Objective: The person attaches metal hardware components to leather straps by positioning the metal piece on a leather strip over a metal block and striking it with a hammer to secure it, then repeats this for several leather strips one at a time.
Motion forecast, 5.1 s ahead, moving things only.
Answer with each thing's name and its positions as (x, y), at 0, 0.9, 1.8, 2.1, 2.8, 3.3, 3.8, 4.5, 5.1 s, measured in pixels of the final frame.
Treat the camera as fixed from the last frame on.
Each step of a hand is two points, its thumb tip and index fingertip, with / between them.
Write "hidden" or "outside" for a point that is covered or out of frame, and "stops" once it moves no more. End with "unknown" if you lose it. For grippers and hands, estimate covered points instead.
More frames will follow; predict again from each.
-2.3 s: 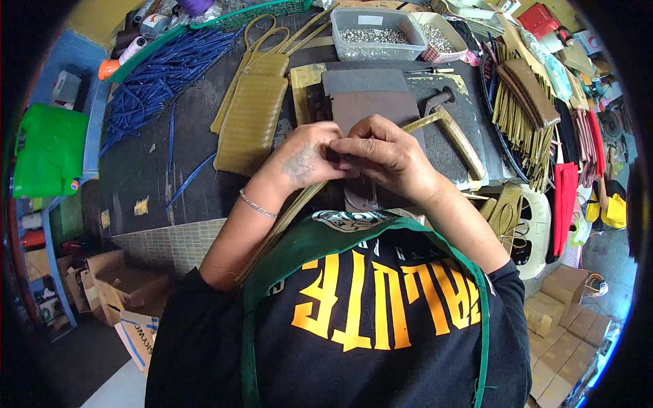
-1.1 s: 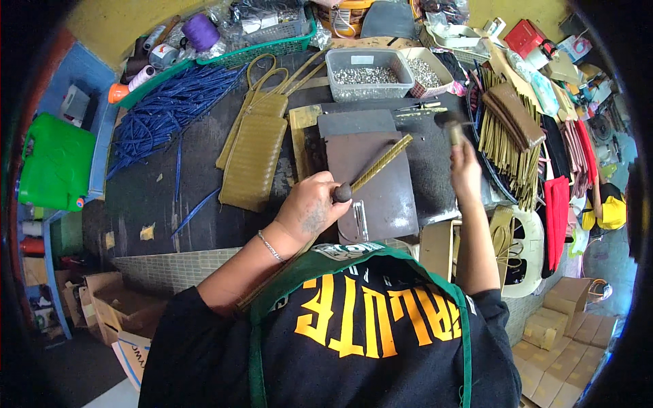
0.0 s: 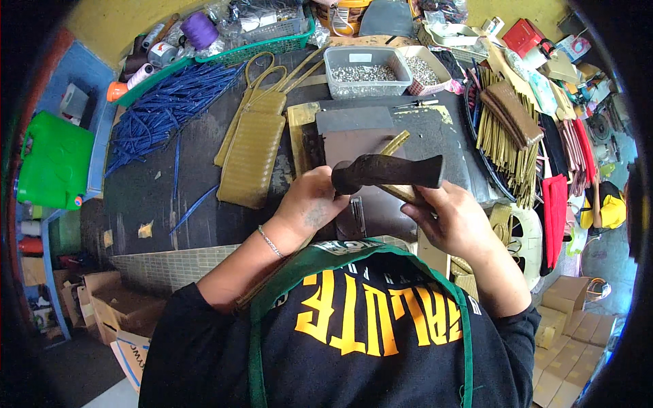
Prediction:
wooden-handled hammer: (402, 186) (439, 155) (446, 163) stops
dark metal setting punch: (345, 187) (345, 190) hidden hidden (346, 173) hidden hidden hidden hidden
olive leather pouch with wrist strap: (281, 265) (289, 257) (281, 253) (283, 245) (281, 231) (284, 239) (280, 245) (306, 220) (306, 218)
left hand: (350, 199)/(344, 183) (346, 198)/(339, 190) (326, 209)/(315, 210) (315, 193)/(313, 203) (296, 174)/(303, 180) (314, 198)/(319, 195) (315, 195)/(312, 185) (319, 192)/(309, 180) (324, 179)/(314, 169)
right hand: (410, 211)/(412, 178) (446, 168)/(447, 144) (360, 173)/(352, 160) (354, 190)/(350, 177) (340, 186)/(340, 174) (363, 193)/(359, 181) (367, 199)/(367, 189) (351, 190)/(359, 174) (344, 189)/(354, 183)

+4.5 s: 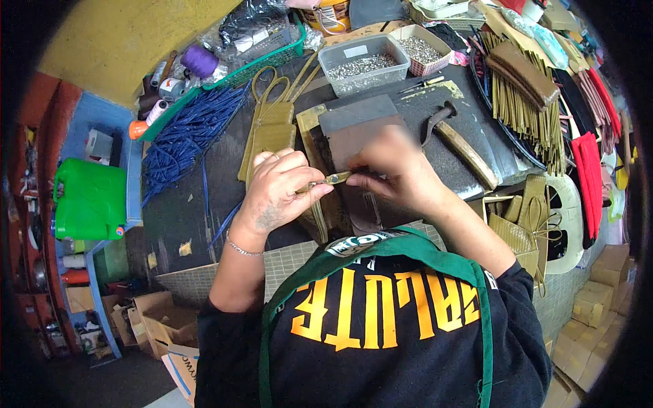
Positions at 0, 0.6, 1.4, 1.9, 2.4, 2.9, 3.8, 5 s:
dark metal setting punch: hidden hidden (377, 135) (353, 145) (362, 151) hidden hidden (384, 159)
olive leather pouch with wrist strap: (316, 219) (318, 218) (314, 207) (291, 222) (297, 244) (313, 243) (309, 248) (266, 207)
left hand: (327, 191)/(315, 181) (331, 177)/(319, 169) (344, 166)/(341, 165) (322, 152)/(318, 169) (328, 165)/(325, 183) (339, 187)/(337, 184) (339, 186)/(342, 185) (278, 130)/(283, 131)
right hand: (356, 184)/(361, 167) (351, 185)/(360, 176) (365, 159)/(365, 150) (344, 166)/(341, 161) (353, 176)/(350, 165) (368, 182)/(363, 174) (378, 190)/(367, 180) (385, 168)/(389, 151)

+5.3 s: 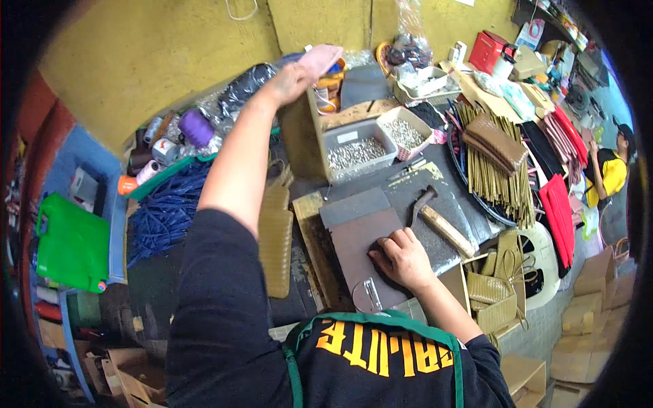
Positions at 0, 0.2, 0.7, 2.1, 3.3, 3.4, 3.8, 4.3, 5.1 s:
dark metal setting punch: (375, 248) (379, 245) (376, 245) (366, 262) hidden hidden hidden hidden hidden
olive leather pouch with wrist strap: (274, 250) (274, 250) (273, 252) (313, 358) (331, 316) (331, 315) (333, 314) (324, 314) (324, 308)
left hand: (314, 82)/(308, 79) (300, 107)/(289, 110) (270, 220)/(249, 211) (317, 306)/(314, 276) (351, 274)/(348, 266) (352, 275)/(349, 265) (350, 275)/(350, 264) (343, 277)/(336, 266) (353, 273)/(353, 266)
right hand: (376, 255)/(383, 246) (378, 252)/(386, 243) (382, 257)/(380, 234) (369, 273)/(359, 265) (376, 267)/(367, 261) stops

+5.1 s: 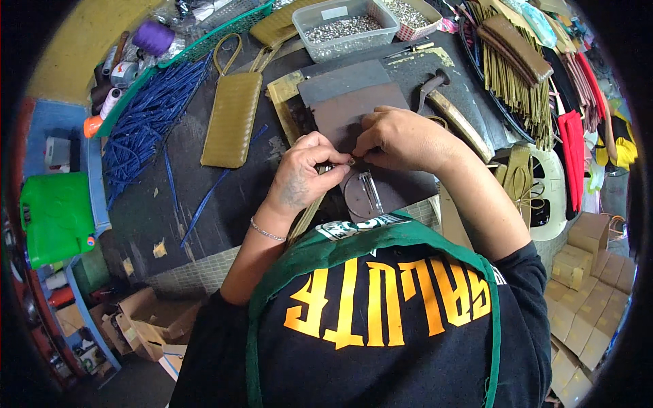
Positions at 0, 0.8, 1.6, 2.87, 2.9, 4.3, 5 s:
wooden-handled hammer: (451, 112) (451, 112) (451, 112) (451, 112) (451, 112) (398, 143) (441, 137)
dark metal setting punch: hidden (404, 134) (387, 121) (354, 163) (354, 159) hidden (346, 150)
left hand: (344, 170)/(344, 161) (344, 168)/(344, 157) (344, 167)/(342, 158) (354, 168)/(344, 162) (354, 167)/(343, 163) (355, 158)/(346, 149) (356, 161)/(348, 151)
right hand: (373, 159)/(365, 152) (398, 152)/(383, 125) (379, 146)/(362, 114) (359, 173)/(338, 148) (369, 165)/(352, 128) (435, 174)/(420, 118) (449, 160)/(444, 86)

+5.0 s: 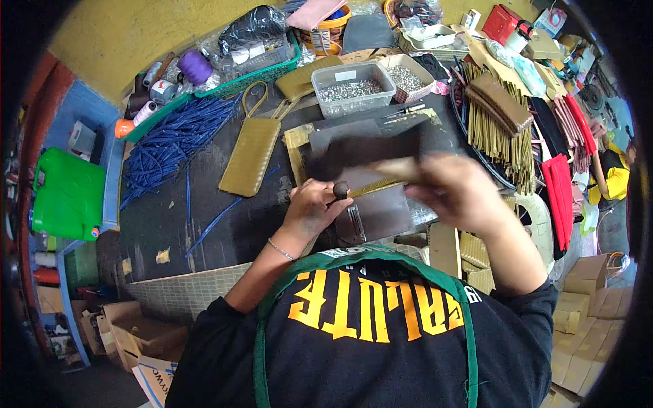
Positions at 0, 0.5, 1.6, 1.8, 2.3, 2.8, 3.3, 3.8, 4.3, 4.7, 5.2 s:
wooden-handled hammer: (398, 166) (439, 149) (432, 157) stops
dark metal setting punch: (341, 191) (341, 194) hidden hidden hidden hidden hidden hidden (366, 171) (354, 164) (337, 186)
olive leather pouch with wrist strap: (308, 248) (310, 247) (304, 247) (303, 249) (309, 253) (305, 250) (302, 248) (288, 243) (297, 247) stops
left hand: (348, 200)/(342, 192) (345, 202)/(331, 197) (328, 205)/(319, 204) (327, 201)/(321, 202) (325, 208)/(321, 205) (335, 212)/(331, 210) (324, 205)/(324, 211) (300, 190)/(294, 204) (326, 202)/(322, 211) (328, 201)/(324, 208) (330, 199)/(327, 204)
right hand: (409, 186)/(399, 132) (447, 160)/(440, 138) (359, 185)/(351, 174) (356, 201)/(353, 189) (352, 206)/(352, 193) (347, 214)/(349, 198) (354, 200)/(348, 191) (337, 187)/(328, 183) (369, 190)/(363, 177) (345, 172)/(339, 157) (340, 195)/(332, 179)

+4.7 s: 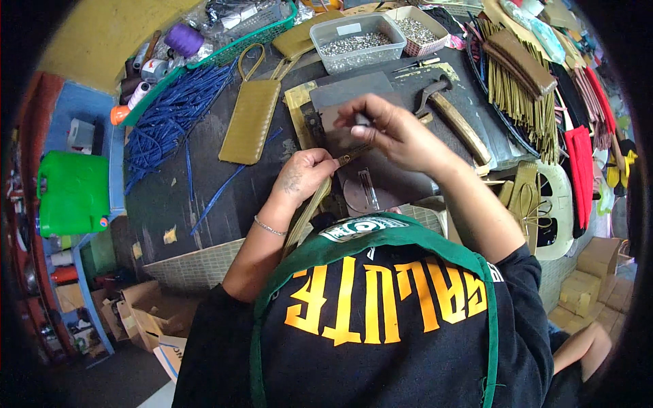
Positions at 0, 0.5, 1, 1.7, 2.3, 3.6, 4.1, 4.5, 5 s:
wooden-handled hammer: (452, 116) (452, 116) (452, 116) (478, 76) (556, 24) (446, 115) stops
dark metal setting punch: (361, 121) (344, 147) (345, 160) (344, 153) (343, 150) (380, 101) (351, 119) (332, 133) (343, 139)
left hand: (336, 164)/(332, 172) (338, 162)/(335, 167) (350, 167)/(349, 155) (357, 165)/(351, 156) (357, 162)/(351, 156) (332, 170)/(328, 174) (295, 156)/(302, 169) (294, 157)/(301, 171) (302, 157)/(309, 167)
right hand: (352, 131)/(343, 114) (347, 158)/(337, 140) (347, 169)/(331, 148) (478, 102)/(486, 84) (517, 113)/(496, 50) (369, 89)/(363, 90) (345, 138)/(342, 121) (335, 158)/(328, 140) (340, 157)/(337, 141)

